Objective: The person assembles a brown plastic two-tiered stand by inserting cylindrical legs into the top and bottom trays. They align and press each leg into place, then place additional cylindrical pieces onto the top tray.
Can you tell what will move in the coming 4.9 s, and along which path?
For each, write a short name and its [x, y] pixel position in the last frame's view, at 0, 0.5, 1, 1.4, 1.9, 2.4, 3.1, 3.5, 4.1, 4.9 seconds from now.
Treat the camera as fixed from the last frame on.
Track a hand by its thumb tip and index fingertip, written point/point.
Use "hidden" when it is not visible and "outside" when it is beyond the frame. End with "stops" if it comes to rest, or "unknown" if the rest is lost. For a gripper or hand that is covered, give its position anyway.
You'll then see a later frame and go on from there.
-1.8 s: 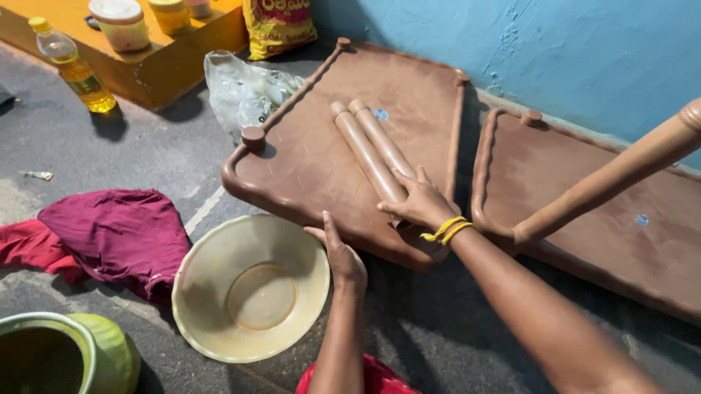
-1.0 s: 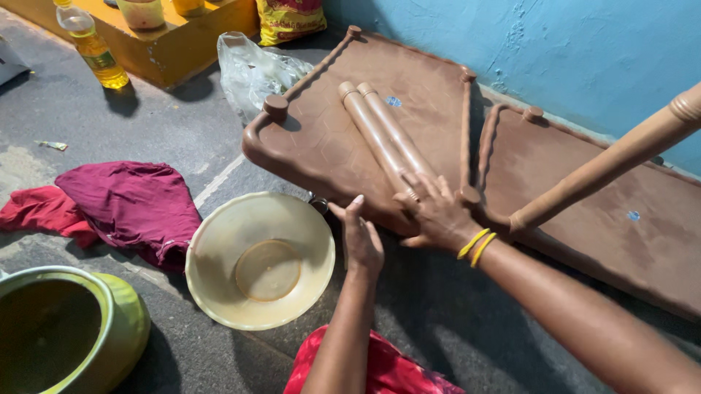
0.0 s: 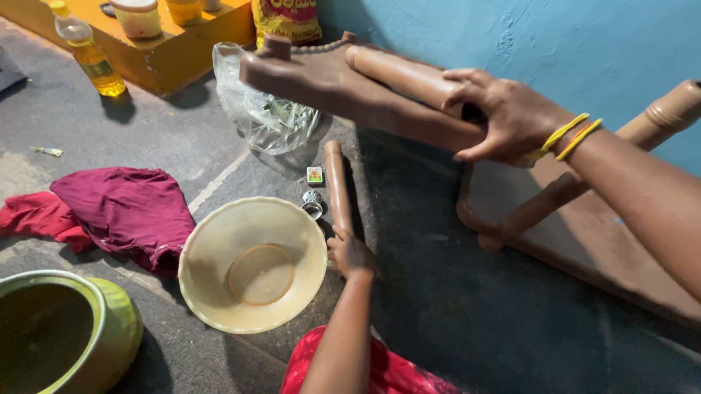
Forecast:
brown plastic tray: [367, 96] [385, 129] [389, 147] [383, 149] [388, 154] [380, 149] [382, 145] [379, 138] stops
short brown plastic tube: [338, 192] [343, 326] [349, 192] [366, 170] [376, 178] [360, 157] stops
short brown plastic tube: [405, 79] [396, 133] [383, 166] [387, 169] [389, 173] [383, 165] [393, 158] [396, 132] [392, 137] [395, 143]
short brown plastic tube: [413, 119] [433, 133] [417, 163] [417, 169] [424, 175] [417, 161] stops
cream plastic bowl: [253, 264] [253, 264] [253, 264] [253, 264] [253, 264] [253, 264] [244, 265] [216, 271] stops
left hand: [357, 246]/[331, 229] [263, 390]/[278, 346] [338, 237]/[321, 217] [400, 205]/[368, 183] [376, 210]/[317, 217] [378, 208]/[314, 228] [351, 255]/[317, 225] [350, 254]/[318, 217] [328, 206]/[327, 194] [343, 250]/[338, 249]
right hand: [462, 162]/[450, 111] [440, 229]/[429, 182] [420, 266]/[408, 224] [413, 265]/[406, 216] [416, 272]/[394, 214] [382, 265]/[379, 214] [385, 245]/[370, 198] [394, 220]/[384, 168] [396, 228]/[383, 179] [394, 235]/[383, 186]

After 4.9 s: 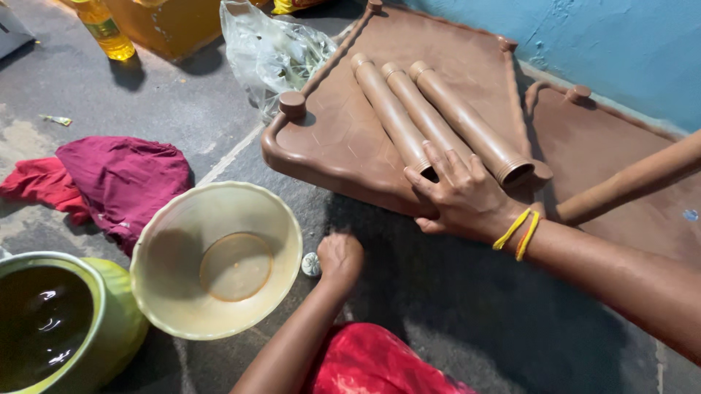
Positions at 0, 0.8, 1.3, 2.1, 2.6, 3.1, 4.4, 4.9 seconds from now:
brown plastic tray: [405, 112] [396, 125] [409, 97] [390, 118] [382, 122] [382, 130] [587, 183] [587, 183]
brown plastic tray with leg socket: [624, 175] [624, 175] [624, 175] [624, 175] [624, 175] [624, 175] outside outside
long brown plastic leg: [633, 181] [633, 181] [633, 181] [633, 181] [633, 181] [633, 181] [633, 181] [674, 146]
short brown plastic tube: [427, 116] [411, 143] [443, 84] [399, 140] [377, 153] [380, 157] [488, 189] [488, 189]
small steel cup: [312, 264] [312, 264] [312, 264] [353, 215] [344, 196] [338, 183] [350, 202] [350, 202]
left hand: [357, 239]/[352, 238] [325, 226]/[323, 210] [332, 219]/[330, 192] [361, 220]/[351, 210] [338, 180]/[317, 170] [339, 182]/[314, 172] [565, 242]/[540, 189] [554, 230]/[552, 200]
right hand: [420, 226]/[410, 168] [406, 253]/[396, 199] [446, 202]/[445, 130] [384, 247]/[377, 195] [351, 251]/[350, 218] [362, 239]/[374, 207] [560, 260]/[590, 227] [556, 287]/[572, 249]

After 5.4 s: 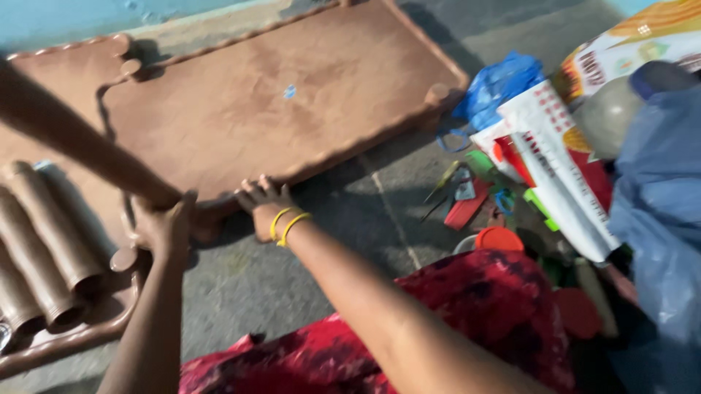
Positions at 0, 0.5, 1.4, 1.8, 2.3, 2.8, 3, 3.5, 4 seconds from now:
brown plastic tray with leg socket: [285, 101] [278, 108] [248, 89] [256, 89] [261, 82] [300, 115] [306, 103] [285, 97] [275, 100]
long brown plastic leg: [77, 137] [56, 127] [13, 98] outside [43, 115] [70, 144] [106, 142] [12, 127] [15, 155]
left hand: [191, 196]/[154, 193] [184, 195]/[155, 196] [230, 252]/[169, 210] [229, 250]/[172, 209] [229, 251]/[167, 206] [235, 247]/[176, 204] [233, 251]/[175, 209] [218, 265]/[168, 224] [225, 274]/[178, 225]
right hand: [259, 232]/[237, 191] [257, 243]/[235, 197] [108, 185]/[110, 159] [90, 178]/[122, 144] [110, 185]/[99, 154] [59, 181]/[90, 147] [95, 184]/[89, 149] outside/[11, 49] [22, 125]/[9, 89]

